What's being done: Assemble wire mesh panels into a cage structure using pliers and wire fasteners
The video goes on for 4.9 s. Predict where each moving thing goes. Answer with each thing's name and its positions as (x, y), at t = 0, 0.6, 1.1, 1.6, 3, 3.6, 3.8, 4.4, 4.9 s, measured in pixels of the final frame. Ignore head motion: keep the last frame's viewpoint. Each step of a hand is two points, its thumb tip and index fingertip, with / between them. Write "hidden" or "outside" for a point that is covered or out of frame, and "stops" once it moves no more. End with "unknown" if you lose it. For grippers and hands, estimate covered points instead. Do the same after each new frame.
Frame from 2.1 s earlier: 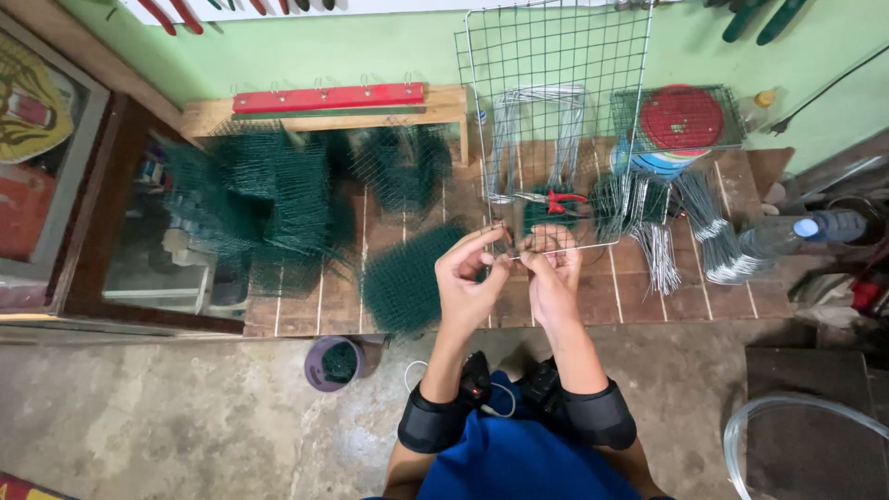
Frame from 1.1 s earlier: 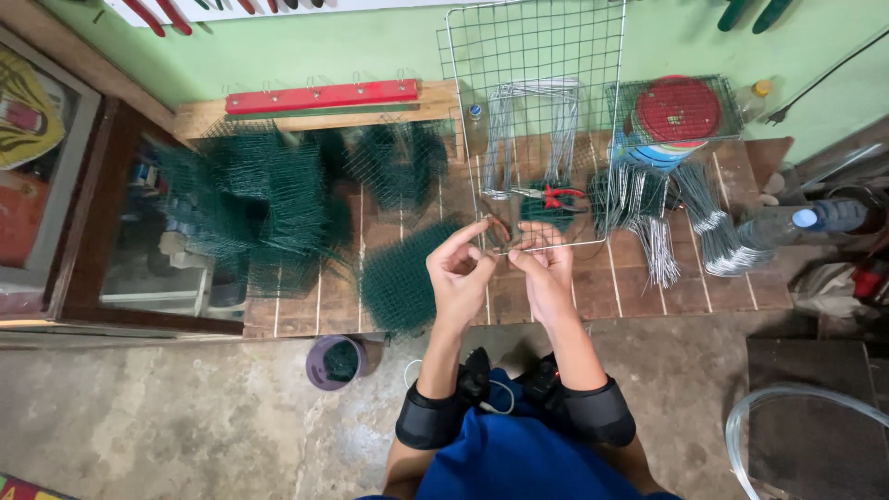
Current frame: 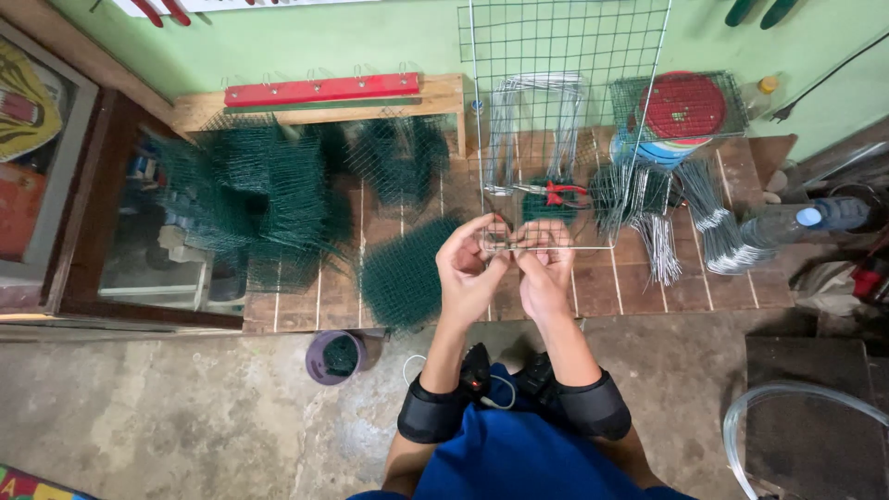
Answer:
green wire mesh panel with silver frame: (558, 122) (552, 120) (521, 106) (537, 79) (569, 94) (627, 94) (613, 94) (614, 64) (610, 76)
left hand: (505, 255)/(495, 216) (497, 252)/(491, 212) (473, 230)/(463, 193) (518, 224)/(510, 181) (568, 210)/(554, 181) (597, 201)/(586, 175) (593, 207)/(582, 173) (577, 203)/(575, 182) (570, 206)/(568, 207)
right hand: (517, 251)/(534, 231) (521, 246)/(538, 224) (536, 242)/(561, 190) (583, 189)/(597, 155) (596, 205)/(624, 191) (615, 198)/(649, 196) (614, 200)/(647, 189) (600, 195)/(614, 183) (595, 200)/(610, 192)

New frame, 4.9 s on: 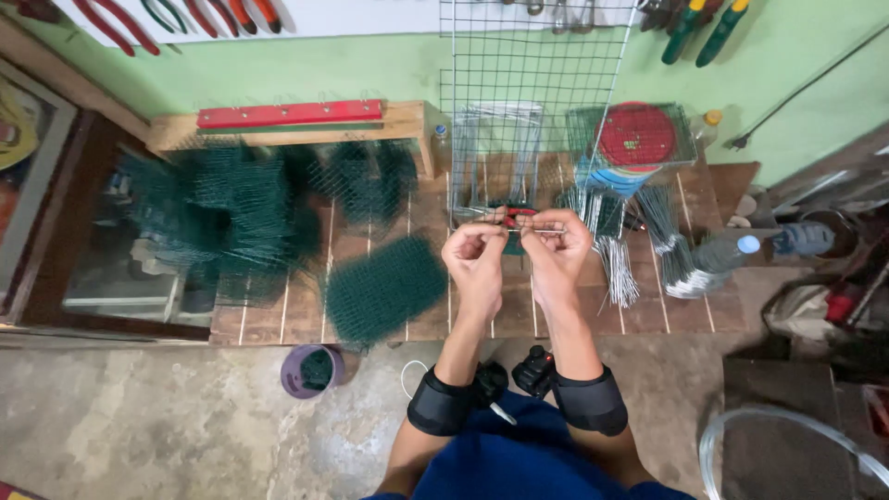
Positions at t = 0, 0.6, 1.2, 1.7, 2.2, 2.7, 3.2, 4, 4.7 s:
green wire mesh panel with silver frame: (531, 111) (527, 115) (511, 114) (480, 120) (481, 127) (483, 119) (475, 120) (479, 97) (458, 145)
left hand: (502, 233)/(500, 233) (513, 232)/(506, 203) (497, 225)/(485, 199) (505, 232)/(500, 200) (515, 226)/(506, 194) (518, 229)/(507, 193) (519, 232)/(504, 197) (503, 223)/(493, 191) (442, 229)/(374, 182)
right hand: (524, 227)/(536, 219) (527, 228)/(536, 220) (536, 240)/(552, 232) (526, 245)/(537, 232) (533, 235)/(548, 230) (539, 227)/(555, 221) (546, 227)/(557, 223) (527, 224)/(543, 200) (568, 191)/(563, 175)

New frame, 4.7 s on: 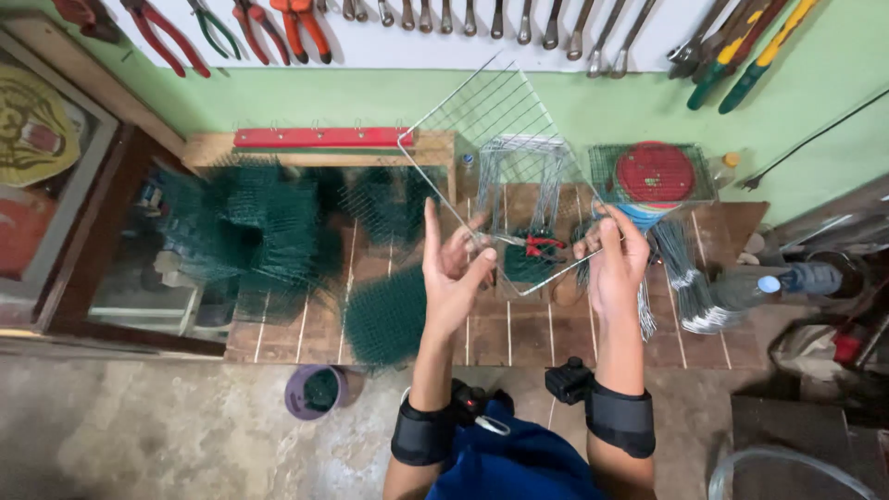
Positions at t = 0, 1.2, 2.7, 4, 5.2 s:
green wire mesh panel with silver frame: (506, 174) (464, 187) (436, 191) (472, 181) (560, 203)
left hand: (489, 253)/(424, 203) (522, 279)/(517, 249) (510, 266)/(504, 240) (509, 259)/(487, 220) (552, 281)/(545, 254)
right hand: (607, 223)/(603, 207) (532, 272)/(545, 259) (546, 264)/(551, 244) (564, 251)/(577, 242) (595, 278)/(606, 259)

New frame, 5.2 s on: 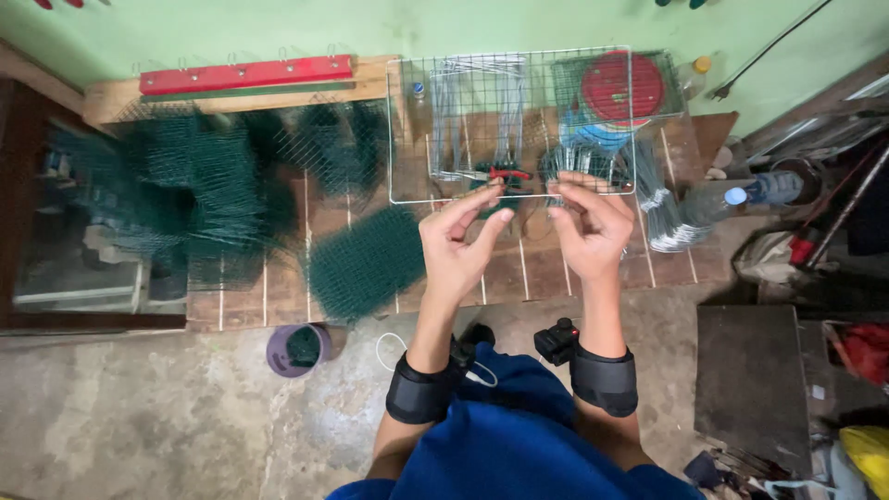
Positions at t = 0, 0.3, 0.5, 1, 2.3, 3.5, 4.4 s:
green wire mesh panel with silver frame: (510, 126) (537, 118) (546, 114) (550, 112) (516, 96) (524, 107) (566, 95)
left hand: (507, 215)/(497, 186) (545, 206)/(531, 168) (560, 205)/(546, 180) (559, 183)/(549, 169) (541, 179)/(520, 147) (525, 181)/(512, 157) (528, 187)/(507, 134)
right hand: (554, 207)/(564, 186) (574, 199)/(583, 181) (587, 194)/(596, 183) (593, 181)/(606, 177) (553, 180)/(573, 158) (562, 182)/(574, 168) (539, 189)/(547, 170)

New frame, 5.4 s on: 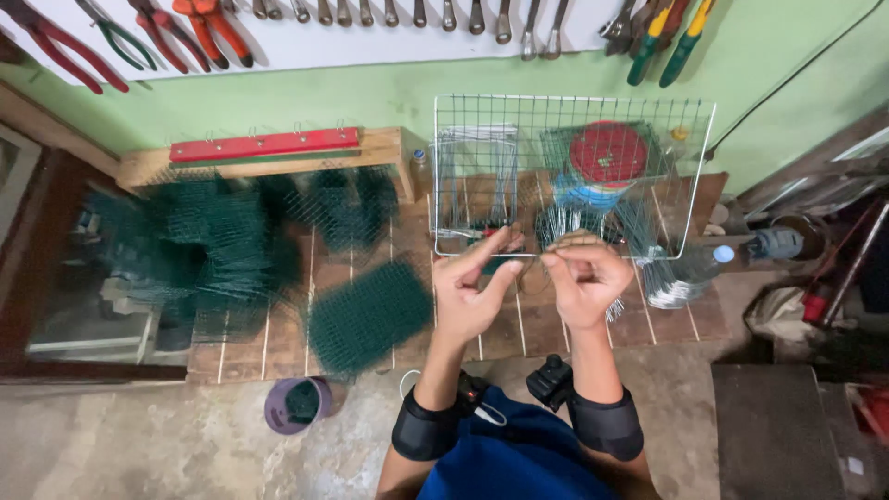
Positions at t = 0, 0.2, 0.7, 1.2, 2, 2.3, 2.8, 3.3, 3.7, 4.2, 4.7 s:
green wire mesh panel with silver frame: (567, 178) (578, 187) (556, 178) (556, 193) (559, 196) (581, 184) (604, 205) (605, 209) (623, 189) (614, 185) (607, 187)
left hand: (517, 266)/(507, 229) (517, 264)/(515, 244) (508, 257)/(501, 228) (503, 260)/(496, 244) (503, 265)/(497, 236) (499, 271)/(495, 239) (516, 293)/(514, 251) (519, 296)/(510, 280) (517, 278)/(515, 271) (505, 269)/(510, 248) (498, 267)/(506, 260)
right hand: (546, 255)/(560, 253) (547, 256)/(568, 241) (537, 257)/(549, 237) (528, 261)/(543, 260) (536, 266)/(553, 265) (565, 258)/(568, 254) (531, 286)/(552, 267) (539, 290)/(559, 275) (541, 272)/(567, 260) (540, 265)/(561, 246) (534, 262)/(559, 239)

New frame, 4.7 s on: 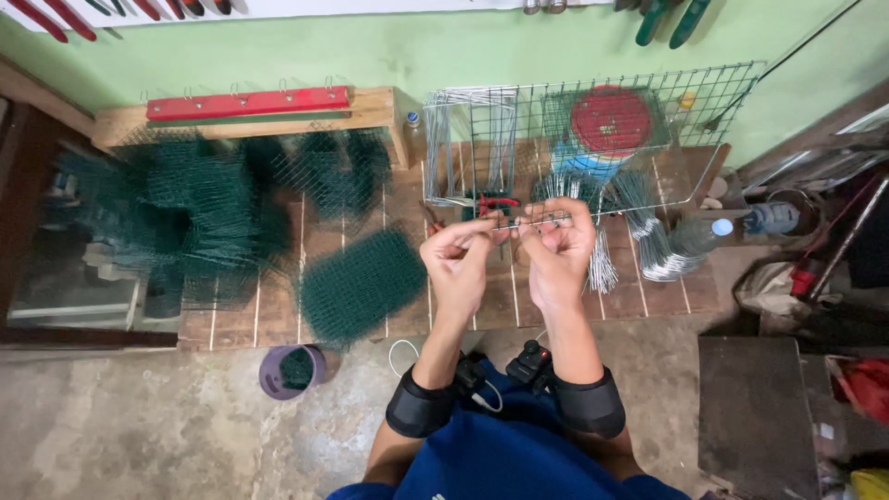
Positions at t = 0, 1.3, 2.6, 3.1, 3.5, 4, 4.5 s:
green wire mesh panel with silver frame: (600, 147) (538, 150) (390, 194) (421, 166) (443, 174) (564, 150) (600, 122)
left hand: (484, 231)/(493, 224) (438, 229)/(430, 212) (315, 233)/(321, 232) (315, 210)/(298, 166) (356, 214)/(344, 172) (487, 205)/(479, 160) (548, 171)/(539, 139)
right hand: (522, 226)/(548, 203) (488, 239)/(494, 208) (540, 156)/(499, 133) (506, 193)/(533, 152) (517, 213)/(551, 170) (605, 208)/(648, 153) (634, 163)/(660, 131)

